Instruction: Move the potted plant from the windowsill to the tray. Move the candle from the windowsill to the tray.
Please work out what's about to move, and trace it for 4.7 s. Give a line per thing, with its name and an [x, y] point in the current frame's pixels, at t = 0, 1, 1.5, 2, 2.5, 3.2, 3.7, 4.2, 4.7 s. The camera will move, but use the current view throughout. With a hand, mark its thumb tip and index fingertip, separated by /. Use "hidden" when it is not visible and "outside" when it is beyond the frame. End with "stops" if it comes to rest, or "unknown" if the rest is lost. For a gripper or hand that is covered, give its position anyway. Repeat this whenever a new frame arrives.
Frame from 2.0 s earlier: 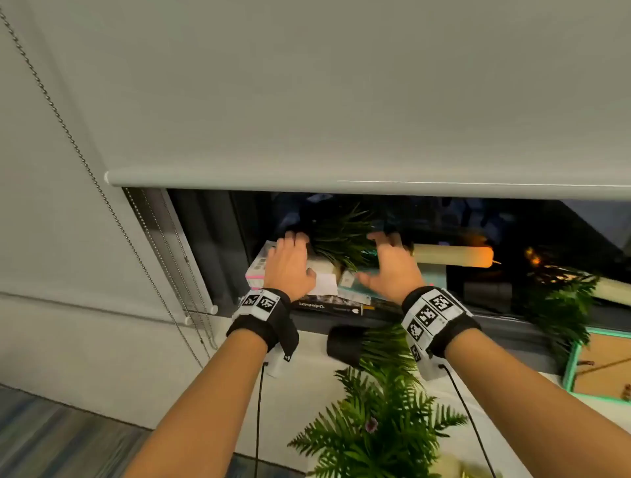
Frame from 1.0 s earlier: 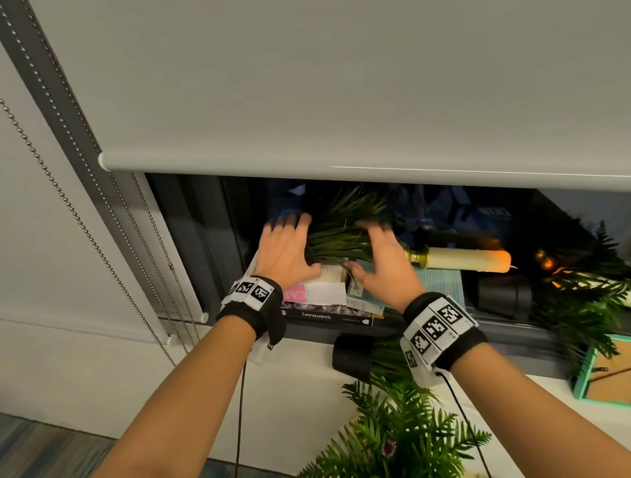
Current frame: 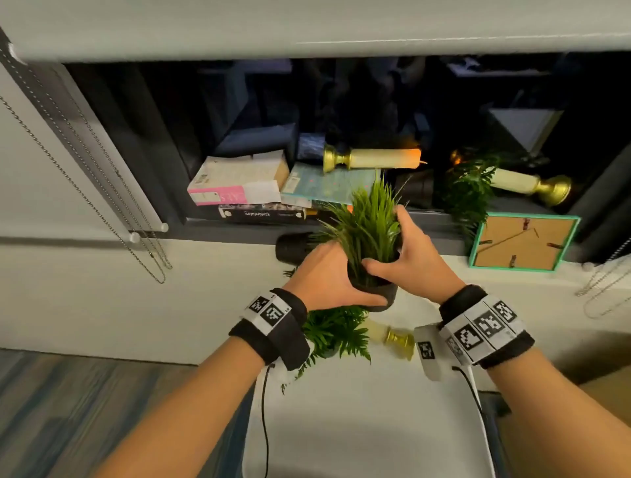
spiky grass plant in dark pot: [373, 248] [386, 344] stops
lit cream candle with gold base: [373, 159] [373, 159] [373, 159] [375, 160] [368, 154] [343, 307] [336, 376] [332, 376] [340, 365]
left hand: [387, 297]/[375, 245] [316, 259]/[312, 253] [330, 195]/[330, 180] [351, 171]/[361, 133] [358, 167]/[350, 149] [367, 294]/[363, 282] [348, 389]/[340, 367] [344, 367]/[341, 337] [298, 233]/[296, 220]
right hand: [361, 261]/[372, 219] [389, 352]/[387, 306] [374, 195]/[389, 171] [380, 177]/[388, 146] [378, 155]/[409, 112] [335, 274]/[339, 251] [336, 305]/[334, 295] [335, 279]/[335, 272] [366, 216]/[381, 212]

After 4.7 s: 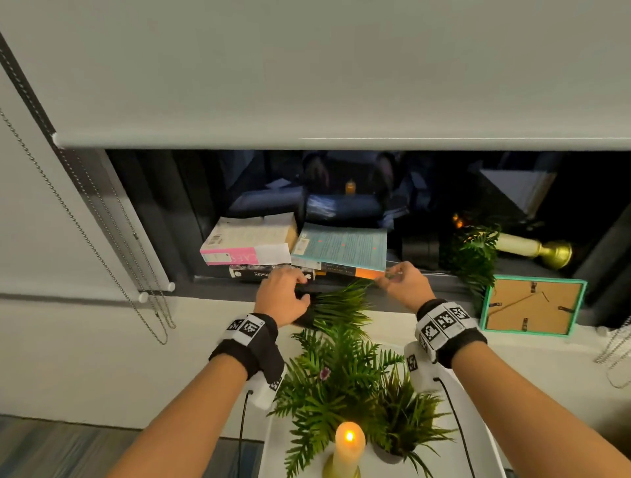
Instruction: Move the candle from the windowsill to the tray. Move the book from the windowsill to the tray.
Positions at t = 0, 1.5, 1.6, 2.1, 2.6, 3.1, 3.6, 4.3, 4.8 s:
teal book with orange corner: [341, 249] [340, 210] [344, 208] [338, 205] [349, 233] [391, 205] [390, 180] [394, 195] [458, 247]
thick white and pink Caesar book: [250, 239] [241, 232] [240, 225] [263, 202] [309, 238] [356, 206] [350, 205] [356, 227] [405, 292]
left hand: [307, 294]/[306, 280] [271, 251]/[267, 222] [264, 241]/[256, 214] [268, 217]/[242, 193] [330, 221]/[300, 208] [383, 210]/[345, 189] [378, 206]/[359, 182] [300, 273]/[299, 252] [363, 275]/[361, 251]
right hand: [375, 277]/[389, 273] [369, 238]/[370, 207] [373, 237]/[375, 208] [357, 232]/[365, 210] [338, 264]/[351, 243] [334, 246]/[381, 224] [367, 215]/[386, 215] [357, 236]/[393, 215] [405, 302]/[446, 269]

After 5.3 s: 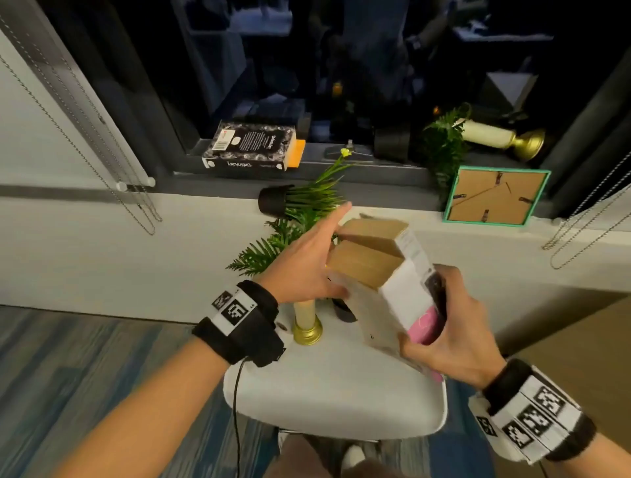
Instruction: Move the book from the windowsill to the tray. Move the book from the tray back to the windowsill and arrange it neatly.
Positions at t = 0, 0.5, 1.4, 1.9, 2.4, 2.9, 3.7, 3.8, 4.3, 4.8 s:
teal book with orange corner: [399, 248] [394, 326] [365, 344] [353, 370] hidden hidden hidden hidden hidden hidden
thick white and pink Caesar book: [385, 301] [380, 372] [369, 399] [389, 397] hidden hidden hidden hidden hidden hidden
black patterned Unbirthday book: [250, 147] [250, 147] [250, 147] [250, 147] [250, 147] [251, 142] [280, 111] [279, 110] [266, 106] [251, 109]
thin orange book: [297, 153] [297, 153] [297, 153] [297, 153] [297, 153] [297, 153] [276, 157] [274, 150] [188, 99] [235, 104]
left hand: [356, 295]/[351, 207] [359, 369]/[371, 317] [347, 389]/[352, 353] [302, 216]/[302, 214] [234, 181]/[228, 160] [232, 159]/[219, 139] [252, 160]/[255, 145] [246, 152]/[253, 138] [165, 119]/[164, 119] [224, 126]/[222, 127]
right hand: [392, 346]/[419, 273] [403, 400]/[385, 338] [394, 392]/[358, 353] [363, 250]/[362, 238] [303, 172]/[308, 149] [267, 177]/[271, 139] [299, 114]/[309, 100] [299, 113]/[308, 98] [290, 109]/[290, 89] [255, 109]/[245, 98]

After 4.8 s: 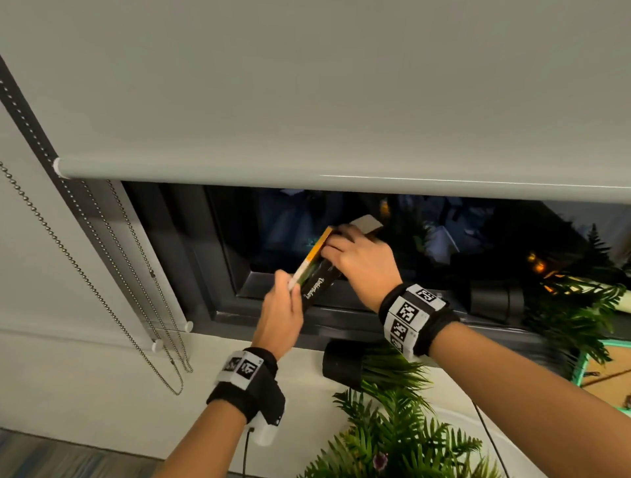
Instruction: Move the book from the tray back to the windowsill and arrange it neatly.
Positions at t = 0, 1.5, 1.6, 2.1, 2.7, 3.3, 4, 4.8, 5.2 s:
black patterned Unbirthday book: [330, 266] [290, 265] [289, 264] [262, 261] [265, 264] [268, 265] [272, 267] [268, 292] [239, 249]
thin orange book: [311, 256] [277, 277] [271, 271] [240, 250] [250, 244] [235, 246] [257, 253] [281, 244] [335, 242]
left hand: [298, 286]/[295, 288] [281, 311]/[282, 281] [274, 301]/[276, 280] [251, 283]/[252, 272] [255, 277]/[259, 265] [235, 285]/[230, 265] [252, 293]/[244, 263] [289, 295]/[270, 289] [242, 287]/[231, 288]
right hand: [338, 269]/[328, 257] [272, 271]/[287, 223] [273, 271]/[286, 225] [250, 275]/[250, 234] [253, 272]/[262, 239] [273, 287]/[275, 233] [245, 287]/[266, 231] [290, 246]/[284, 241] [340, 247]/[343, 261]

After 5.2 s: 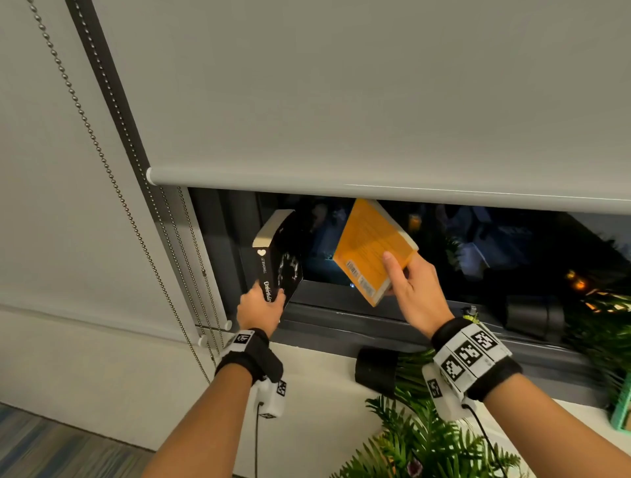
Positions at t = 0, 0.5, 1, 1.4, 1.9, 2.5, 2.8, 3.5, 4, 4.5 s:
thin orange book: [374, 250] [367, 269] [392, 279] [453, 320] [613, 469] outside outside outside stops
left hand: [282, 290]/[272, 290] [287, 289]/[277, 287] [292, 300]/[266, 290] [309, 345]/[312, 339] outside outside outside outside outside outside
right hand: [385, 252]/[383, 268] [372, 271]/[370, 274] [400, 277]/[400, 280] [481, 320]/[474, 300] outside outside outside outside outside outside

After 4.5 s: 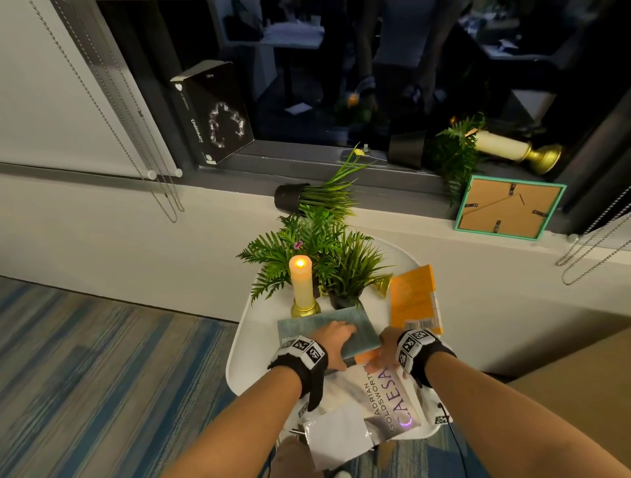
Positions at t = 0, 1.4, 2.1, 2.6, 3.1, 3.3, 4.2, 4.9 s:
teal book with orange corner: [327, 330] [327, 337] [339, 340] [339, 340] [339, 340] hidden hidden hidden
thick white and pink Caesar book: [365, 406] [372, 420] [421, 317] [348, 203] [285, 89] [264, 82] [229, 91] [237, 97]
left hand: [345, 366]/[353, 329] [366, 406]/[372, 336] [378, 340]/[367, 313] [324, 206]/[308, 186] [258, 114]/[242, 101] [243, 107]/[230, 97] [214, 91]/[202, 86] [209, 121]/[196, 119]
right hand: [360, 371]/[378, 357] [375, 391]/[389, 371] [433, 297]/[446, 264] [380, 219]/[378, 167] [317, 115]/[334, 95] [300, 108]/[312, 95] [257, 100]/[252, 68] [263, 95]/[251, 69]

